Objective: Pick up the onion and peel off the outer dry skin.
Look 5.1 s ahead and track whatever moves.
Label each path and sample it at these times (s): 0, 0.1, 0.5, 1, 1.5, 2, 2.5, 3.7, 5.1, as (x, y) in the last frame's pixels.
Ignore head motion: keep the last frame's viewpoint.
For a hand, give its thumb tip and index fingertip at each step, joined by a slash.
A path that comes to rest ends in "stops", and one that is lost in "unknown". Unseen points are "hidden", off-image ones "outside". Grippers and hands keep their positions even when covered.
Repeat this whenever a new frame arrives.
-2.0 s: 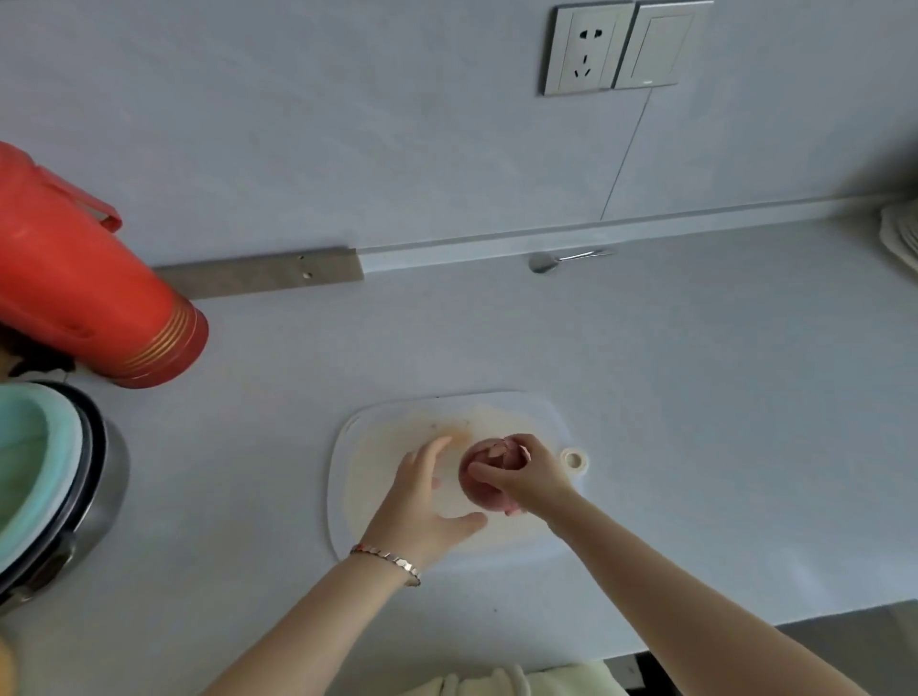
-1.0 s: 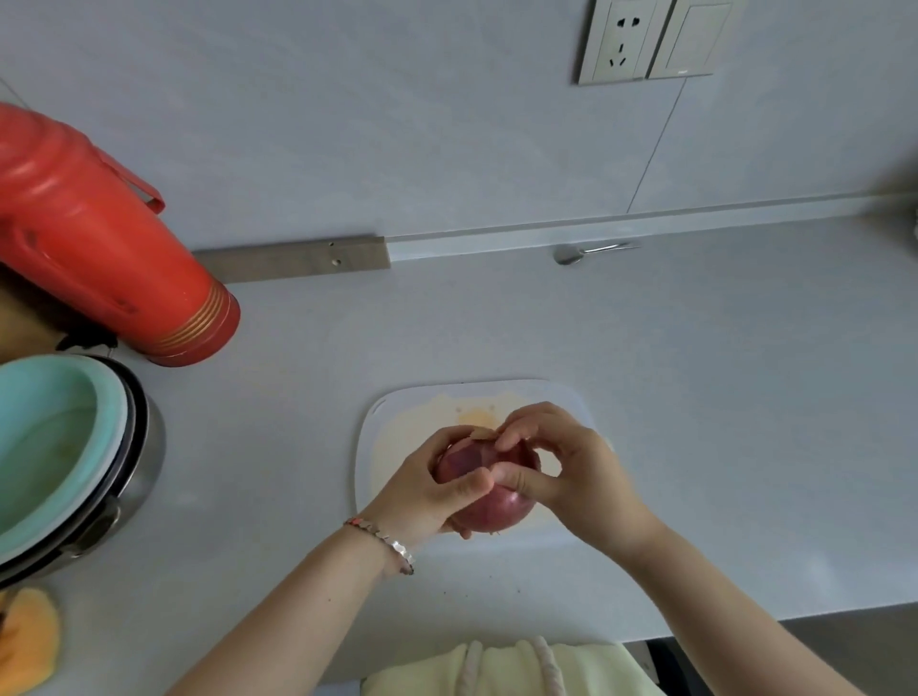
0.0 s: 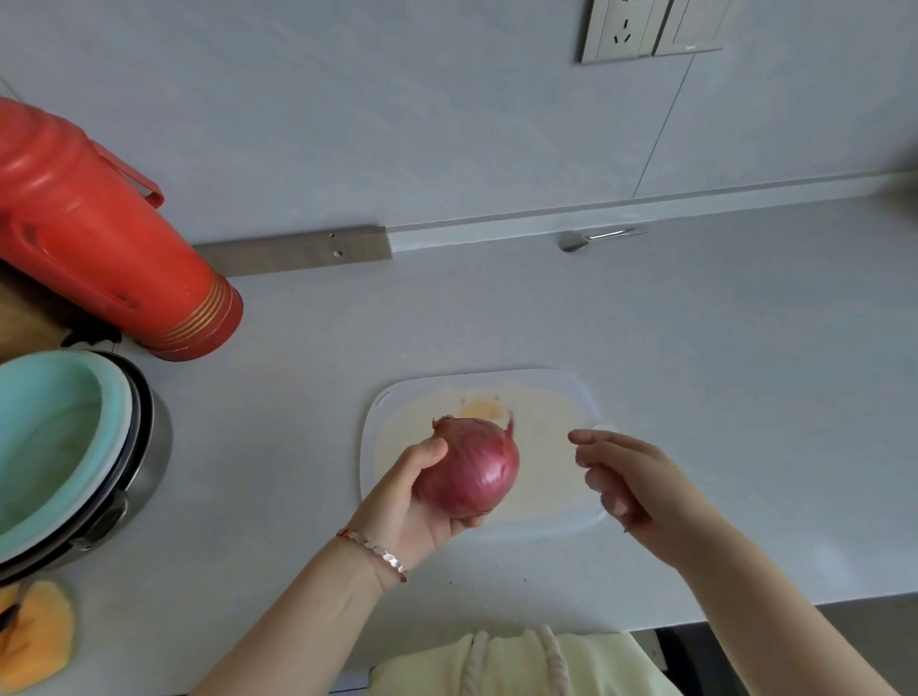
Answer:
red onion: (468, 466) (464, 463) (478, 476) (478, 470) (488, 483) (500, 516) (501, 494) (495, 485) (475, 479)
bunch of dry onion skin pieces: (622, 509) (623, 523) (558, 452) (609, 530) (554, 468) (563, 478) (595, 515) stops
left hand: (457, 453)/(488, 444) (457, 445)/(485, 441) (467, 447)/(500, 451) (476, 469)/(473, 435) (514, 532)/(492, 419) (510, 535)/(500, 448) (511, 524)/(500, 444) (491, 480)/(498, 450) (467, 439)/(511, 454)
right hand: (576, 451)/(567, 441) (577, 462)/(561, 445) (498, 452)/(496, 440) (580, 463)/(559, 461) (497, 485)/(483, 439) (510, 464)/(510, 479) (560, 435)/(547, 446) (532, 444)/(548, 463) (544, 453)/(553, 473)

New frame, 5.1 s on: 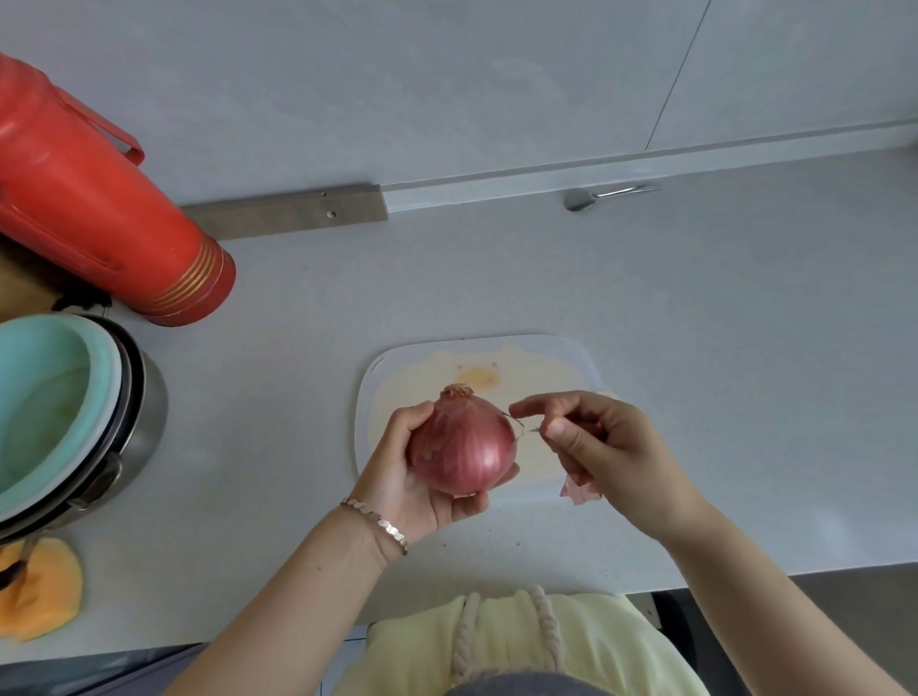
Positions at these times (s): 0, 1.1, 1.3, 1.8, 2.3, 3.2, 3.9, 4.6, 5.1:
red onion: (462, 445) (470, 454) (469, 452) (448, 427) (460, 439) (445, 417) (467, 435) (471, 444) (467, 447)
bunch of dry onion skin pieces: (579, 484) (565, 438) (551, 425) (581, 486) (549, 428) (583, 508) (552, 430) (596, 480) (577, 467)
left hand: (453, 404)/(501, 421) (467, 429)/(491, 409) (470, 420)/(491, 410) (436, 387)/(472, 403) (465, 414)/(470, 394) (433, 380)/(462, 389) (478, 447)/(471, 385) (488, 462)/(470, 396) (461, 424)/(476, 421)
right hand: (533, 419)/(541, 439) (490, 438)/(500, 440) (497, 432)/(504, 439) (541, 425)/(551, 443) (477, 443)/(484, 429) (527, 443)/(545, 463) (482, 417)/(484, 406) (547, 403)/(541, 436) (527, 415)/(516, 421)

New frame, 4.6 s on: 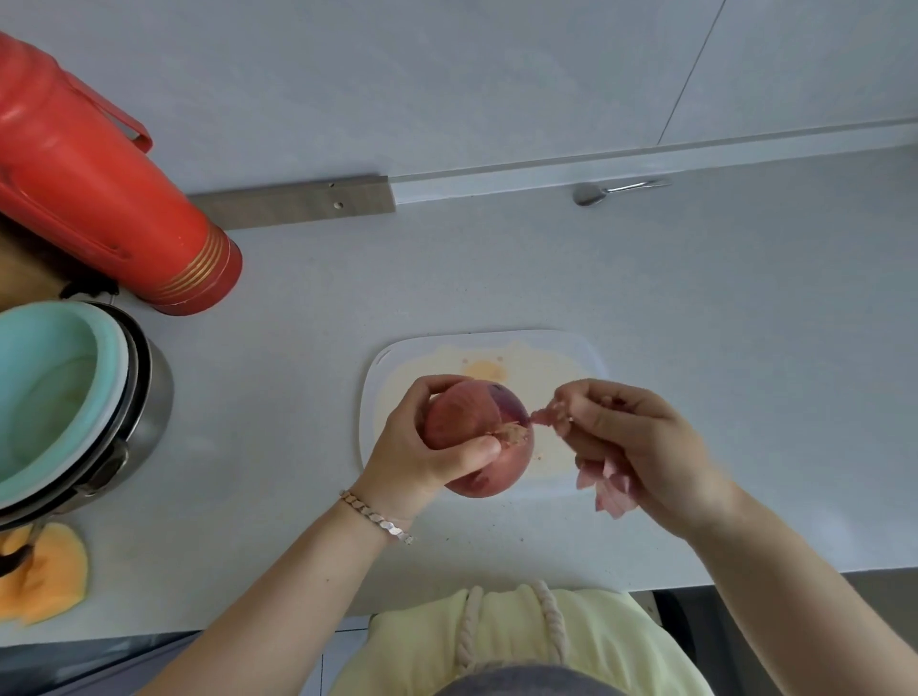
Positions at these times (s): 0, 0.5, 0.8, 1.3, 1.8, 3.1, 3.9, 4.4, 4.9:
red onion: (478, 438) (474, 441) (485, 462) (490, 468) (494, 443) (480, 445) stops
bunch of dry onion skin pieces: (605, 476) (586, 463) (571, 429) (558, 433) (588, 463) (554, 452) (573, 443) (568, 473) (598, 457)
left hand: (496, 456)/(477, 390) (469, 418)/(483, 415) (495, 404)/(514, 431) (512, 420)/(515, 421) (507, 422)/(503, 409) (508, 420)/(487, 403) (500, 404)/(483, 405) (495, 410)/(490, 407) (473, 400)/(499, 420)
right hand: (556, 398)/(549, 430) (536, 409)/(524, 415) (504, 436)/(484, 411) (511, 429)/(505, 430) (570, 403)/(554, 402) (512, 430)/(516, 445) (508, 433)/(517, 424) (554, 403)/(540, 437) (589, 395)/(579, 393)

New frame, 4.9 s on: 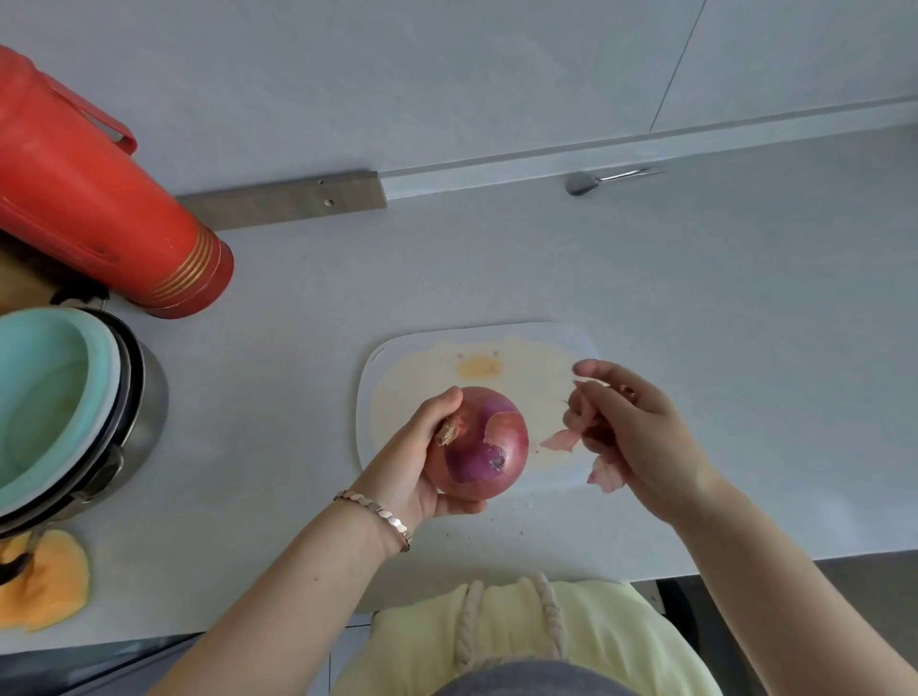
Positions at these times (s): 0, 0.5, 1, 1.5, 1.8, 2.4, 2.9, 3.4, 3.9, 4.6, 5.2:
red onion: (475, 443) (475, 445) (471, 447) (473, 455) (473, 464) (464, 461) (466, 465) (467, 469) (466, 474) (465, 466) (469, 432)
bunch of dry onion skin pieces: (592, 449) (568, 469) (571, 429) (571, 439) (568, 442) (566, 453) (557, 455) (556, 457) (551, 450) (559, 450) (567, 459)
left hand: (465, 396)/(492, 415) (474, 386)/(499, 411) (483, 386)/(485, 408) (486, 396)/(494, 417) (483, 401)/(513, 434) (481, 395)/(498, 446) (493, 393)/(512, 452) (493, 399)/(511, 454) (497, 405)/(495, 456) (480, 399)/(491, 443) (452, 394)/(480, 408)
right hand: (583, 387)/(572, 386) (538, 407)/(529, 430) (509, 442)/(501, 427) (511, 451)/(502, 441) (510, 460)/(503, 452) (510, 476)/(510, 466) (514, 492)/(491, 454) (513, 496)/(515, 476) (504, 490)/(483, 464) (512, 456)/(510, 462) (550, 391)/(556, 409)

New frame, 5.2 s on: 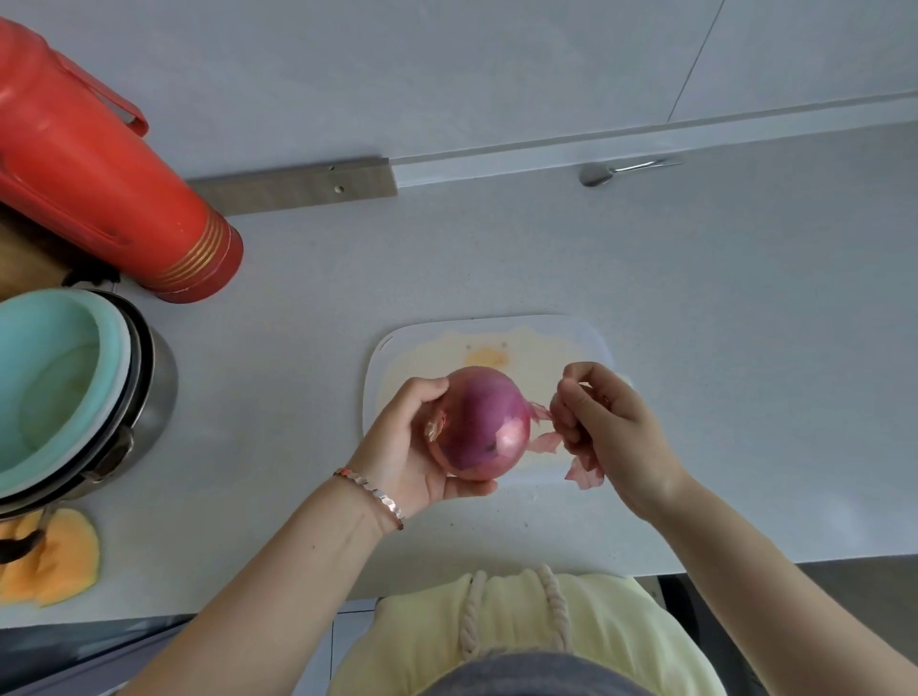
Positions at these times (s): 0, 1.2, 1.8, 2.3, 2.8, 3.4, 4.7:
red onion: (478, 422) (469, 415) (477, 429) (476, 439) (478, 447) (474, 415) (476, 405)
bunch of dry onion skin pieces: (577, 452) (582, 443) (578, 428) (565, 438) (563, 436) (571, 421) (569, 403)
left hand: (462, 384)/(490, 398) (460, 360)/(505, 381) (492, 365)/(515, 403) (499, 378)/(523, 410) (500, 383)/(519, 420) (476, 366)/(512, 415) (459, 346)/(515, 386)
right hand: (560, 383)/(567, 401) (561, 389)/(591, 401) (511, 441)/(501, 428) (512, 456)/(515, 451) (515, 443)/(512, 444) (551, 375)/(561, 395) (489, 428)/(511, 391)

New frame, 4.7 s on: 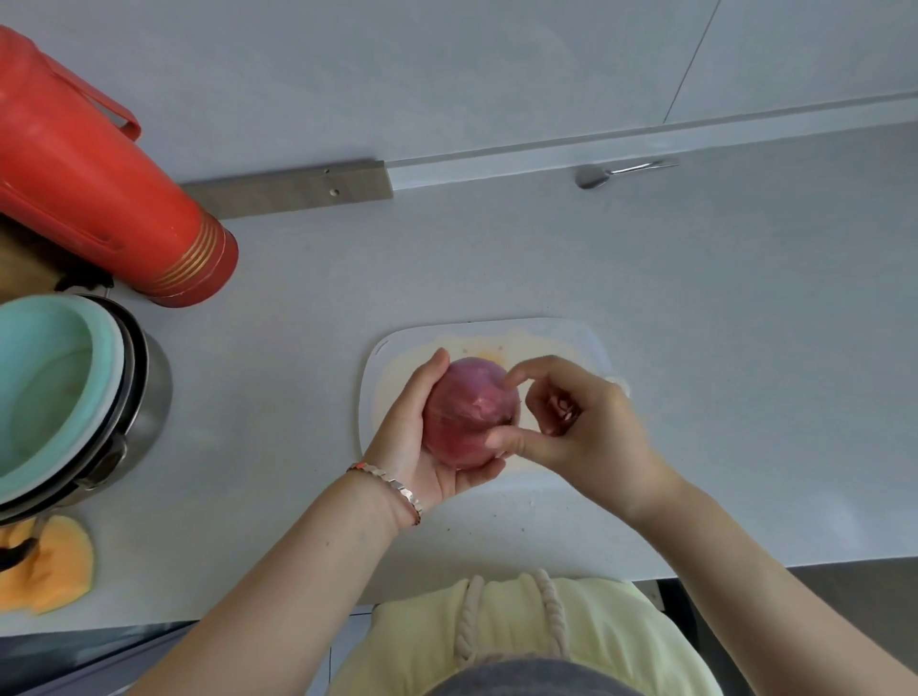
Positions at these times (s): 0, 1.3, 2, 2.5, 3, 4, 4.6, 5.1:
bunch of dry onion skin pieces: (564, 410) (585, 416) (594, 411) (574, 425) (593, 417) (591, 429) (601, 457) (580, 422)
left hand: (453, 352)/(510, 391) (524, 475)/(492, 362) (515, 468)/(492, 357) (513, 477)/(499, 363) (514, 467)/(490, 355) (526, 472)/(492, 368) (498, 426)/(472, 358) (505, 437)/(495, 372)
right hand: (483, 436)/(505, 398) (515, 416)/(513, 404) (521, 411)/(520, 403) (521, 437)/(526, 439) (519, 418)/(513, 394) (544, 424)/(543, 431) (568, 390)/(574, 408) (512, 461)/(514, 427)

